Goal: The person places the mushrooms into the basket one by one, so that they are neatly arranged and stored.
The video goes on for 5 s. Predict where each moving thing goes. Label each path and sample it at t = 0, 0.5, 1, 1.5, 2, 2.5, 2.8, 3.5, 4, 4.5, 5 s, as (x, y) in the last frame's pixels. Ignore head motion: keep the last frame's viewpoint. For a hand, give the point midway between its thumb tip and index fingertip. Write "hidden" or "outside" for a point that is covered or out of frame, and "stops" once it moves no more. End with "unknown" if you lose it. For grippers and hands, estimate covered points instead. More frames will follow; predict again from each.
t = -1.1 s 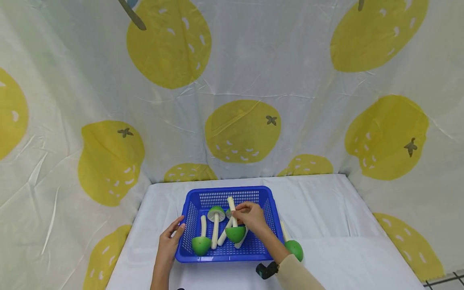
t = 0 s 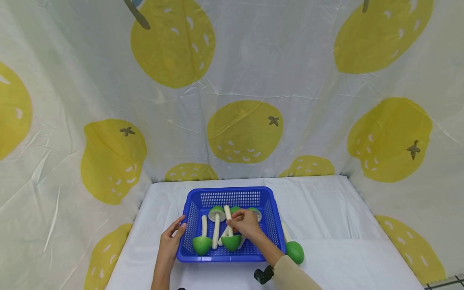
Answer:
right hand: (234, 222) (233, 224) (235, 223) (245, 218) (261, 208) (276, 203) (284, 203) (294, 207) (299, 214) (298, 221) (295, 227)

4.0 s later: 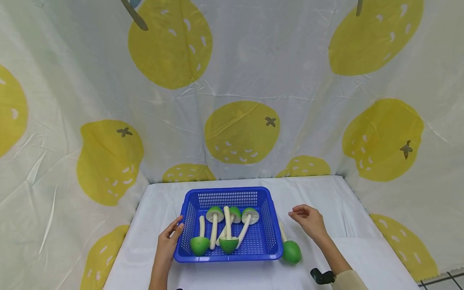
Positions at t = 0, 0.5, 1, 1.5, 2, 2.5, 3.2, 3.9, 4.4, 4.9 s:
green-capped toy mushroom: (287, 241) (287, 241) (287, 241) (287, 241) (286, 240) (287, 241) (289, 240) (295, 236) (296, 231) (292, 225)
right hand: (296, 213) (295, 220) (292, 226) (290, 229) (288, 232) (288, 234) (291, 230) (297, 224) (298, 217) (295, 212)

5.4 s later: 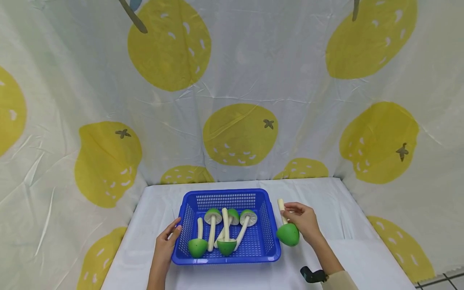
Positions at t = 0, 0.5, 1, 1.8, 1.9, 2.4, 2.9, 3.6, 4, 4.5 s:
green-capped toy mushroom: (286, 222) (279, 219) (273, 218) (262, 221) (260, 221) (252, 225) (249, 229) (248, 232) stops
right hand: (288, 209) (282, 205) (276, 204) (264, 208) (262, 208) (255, 212) (252, 215) (251, 217) (250, 220) (251, 221)

